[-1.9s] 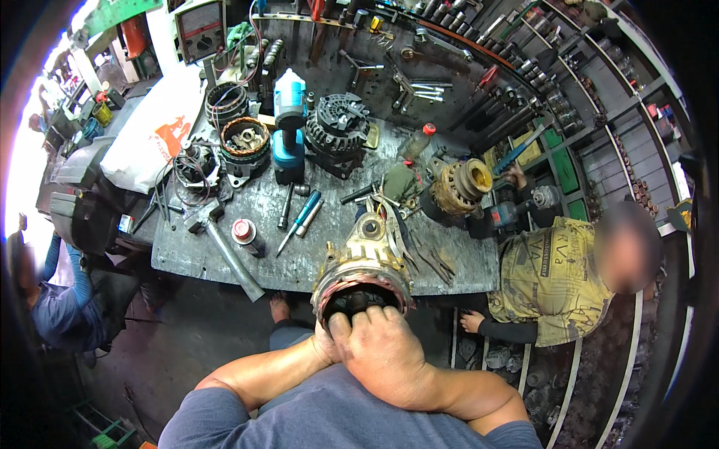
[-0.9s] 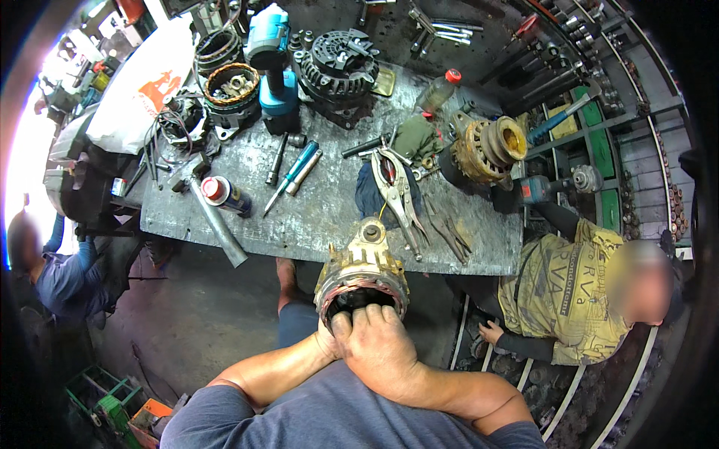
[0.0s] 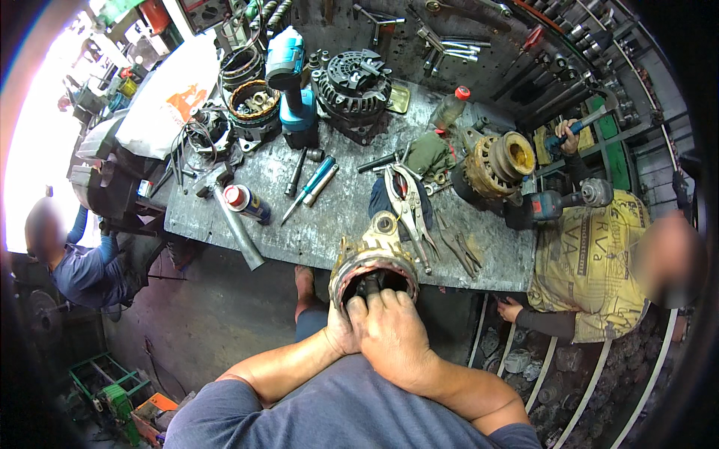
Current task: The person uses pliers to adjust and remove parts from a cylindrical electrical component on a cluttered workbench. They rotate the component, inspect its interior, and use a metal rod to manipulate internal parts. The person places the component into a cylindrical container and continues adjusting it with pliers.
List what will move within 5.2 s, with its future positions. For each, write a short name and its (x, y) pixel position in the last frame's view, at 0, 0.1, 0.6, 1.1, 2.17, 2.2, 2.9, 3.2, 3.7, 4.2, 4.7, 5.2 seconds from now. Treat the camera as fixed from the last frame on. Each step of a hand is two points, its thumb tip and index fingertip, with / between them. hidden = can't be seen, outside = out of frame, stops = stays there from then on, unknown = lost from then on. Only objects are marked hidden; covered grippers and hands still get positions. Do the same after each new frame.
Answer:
yellowish alternator housing with stator and yellow wire: (374, 273) (374, 272) (356, 270) (359, 265) (353, 262) (353, 262) (344, 242) (341, 230) (347, 235) stops
left hand: (340, 276)/(376, 272) (336, 273)/(375, 271) (328, 262)/(375, 262) (293, 248)/(365, 240) (299, 252)/(333, 225) (305, 254)/(335, 229) (323, 237)/(317, 208) (326, 253)/(320, 201) (334, 262)/(329, 207) (334, 261)/(324, 205) (337, 266)/(325, 204) (337, 267)/(324, 203)
right hand: (360, 322)/(362, 309) (362, 320)/(363, 304) (393, 334)/(407, 295) (392, 325)/(406, 284) (372, 311)/(403, 246) (369, 308)/(400, 244) (348, 283)/(389, 228) (337, 275)/(388, 231) (354, 285)/(386, 237) (372, 267)/(380, 238) (365, 264)/(377, 243) (363, 266)/(370, 236)

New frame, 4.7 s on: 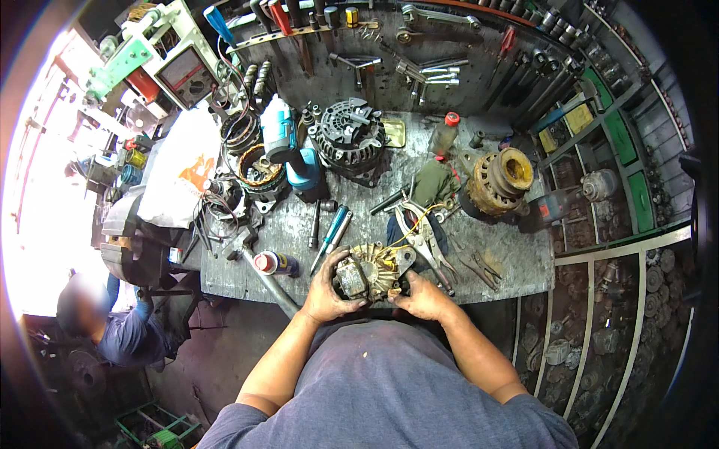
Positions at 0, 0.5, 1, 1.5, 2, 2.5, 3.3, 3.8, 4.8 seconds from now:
right hand: (391, 297)/(399, 274) (389, 298)/(392, 268) (386, 295)/(396, 269) (390, 295)/(398, 270) (391, 293)/(398, 271) (391, 294)/(399, 270) (401, 295)/(406, 271) (399, 295)/(405, 273) (451, 384)/(451, 386)

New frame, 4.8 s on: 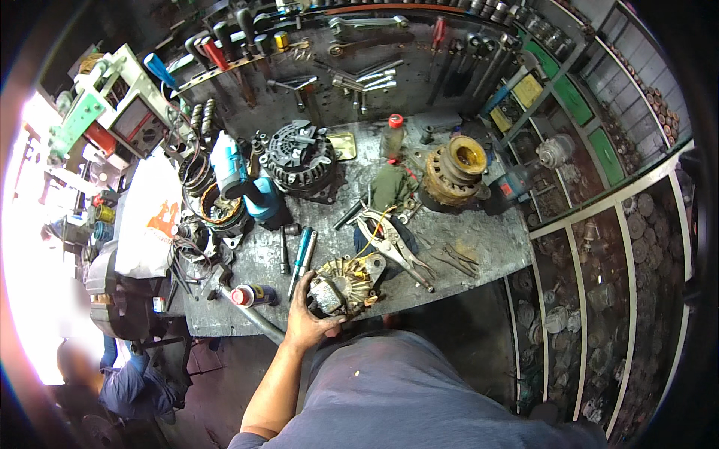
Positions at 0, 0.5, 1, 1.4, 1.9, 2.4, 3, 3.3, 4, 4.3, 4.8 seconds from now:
left hand: (344, 321)/(310, 273) (344, 322)/(309, 273) (343, 320)/(309, 273) (344, 321)/(310, 273) (342, 320)/(309, 272) (343, 318)/(305, 270) (345, 321)/(309, 272) (330, 319)/(314, 270) (345, 317)/(314, 289) (339, 311)/(311, 283) (363, 314)/(342, 269)
right hand: (455, 376)/(455, 378) (454, 378)/(454, 380) (454, 379)/(453, 382) (455, 380)/(454, 384) (467, 368)/(479, 348) (351, 276)/(360, 261) (390, 271)/(394, 269) (379, 275)/(378, 262) (347, 261)/(335, 256) (347, 261)/(356, 260) (421, 272)/(429, 262)

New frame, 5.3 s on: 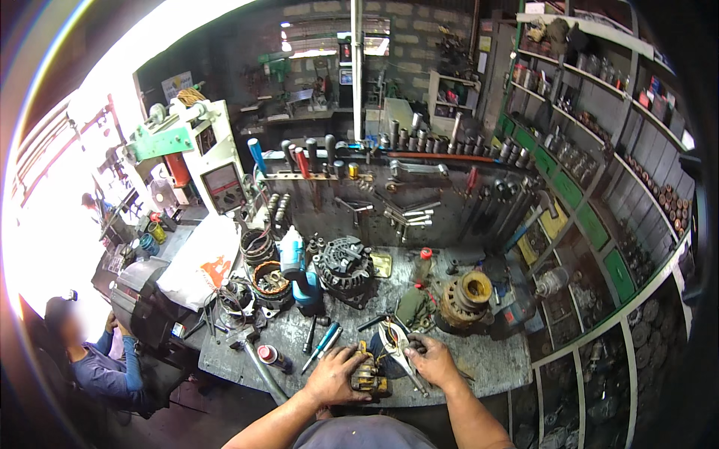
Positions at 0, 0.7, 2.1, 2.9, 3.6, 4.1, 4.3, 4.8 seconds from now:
metal T-shaped socket wrench: (355, 210) (355, 210) (356, 210) (396, 225) (419, 394) (411, 380) (435, 377) (424, 377)
right hand: (406, 351)/(410, 337) (345, 334)/(348, 314) (374, 197)/(374, 205) (431, 215)/(412, 214) (416, 412)/(412, 412) (398, 401)/(401, 388) (411, 400)/(417, 388) (406, 401)/(412, 390)

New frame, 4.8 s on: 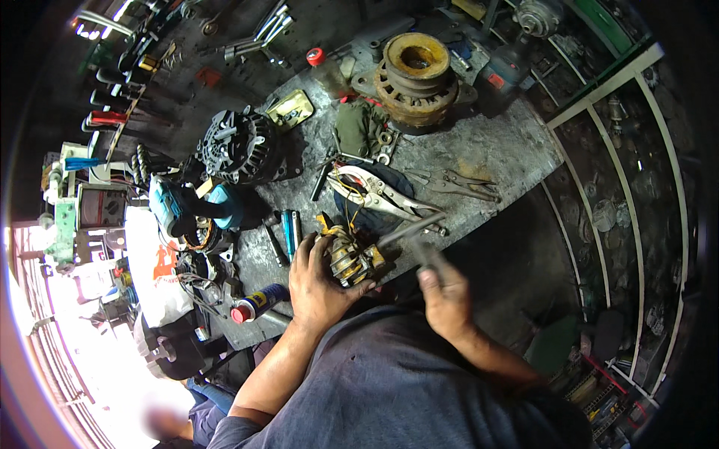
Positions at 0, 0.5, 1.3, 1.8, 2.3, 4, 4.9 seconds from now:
yellowish alternator housing with stator and yellow wire: (349, 259) (348, 259) (348, 259) (349, 260) (340, 261) (348, 258) (368, 251)
metal T-shaped socket wrench: (418, 238) (403, 247) (404, 249) (418, 241) (444, 222) (454, 211) (439, 204)
left hand: (368, 283)/(325, 236) (368, 284)/(324, 235) (368, 284)/(324, 235) (368, 283)/(324, 235) (346, 286)/(279, 245) (320, 276)/(332, 255) (322, 245)/(355, 233)
right hand: (419, 269)/(420, 244) (411, 271)/(414, 244) (409, 274)/(413, 245) (416, 274)/(417, 253) (445, 248)/(440, 232) (460, 232)/(452, 223) (444, 234)/(439, 218)

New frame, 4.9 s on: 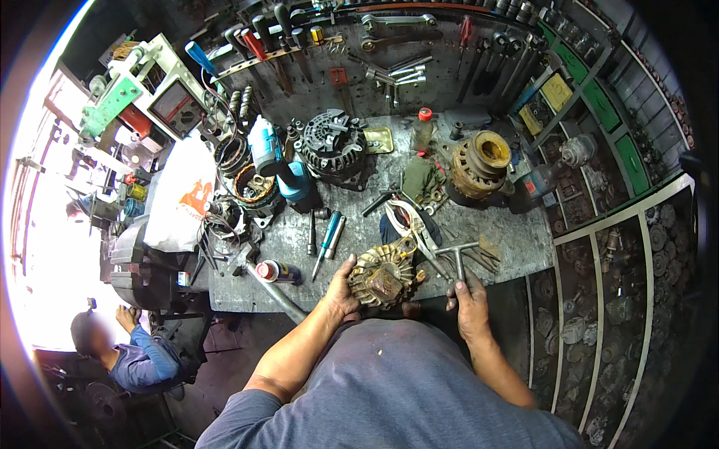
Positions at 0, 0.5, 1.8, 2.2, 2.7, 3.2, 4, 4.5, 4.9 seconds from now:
yellowish alternator housing with stator and yellow wire: (382, 276) (374, 270) (369, 268) (369, 272) (363, 280) (365, 282) (364, 269) (355, 267) (355, 267)
metal T-shaped socket wrench: (458, 257) (464, 261) (461, 233) (461, 234) (460, 233) (460, 233) (459, 234) (464, 231) (464, 231)
left hand: (349, 253)/(376, 258) (347, 242)/(355, 250) (376, 288)/(337, 257) (367, 287)/(339, 255) (360, 288)/(333, 260) (358, 283)/(341, 255) (348, 268)/(369, 238) (319, 290)/(320, 281) (319, 317)/(292, 299)
right hand: (455, 279)/(452, 268) (461, 283)/(459, 271) (463, 257)/(472, 239) (453, 268)/(465, 243) (452, 271)/(462, 245) (450, 272)/(460, 243) (451, 272)/(462, 247) (482, 277)/(489, 254) (490, 274)/(498, 270)

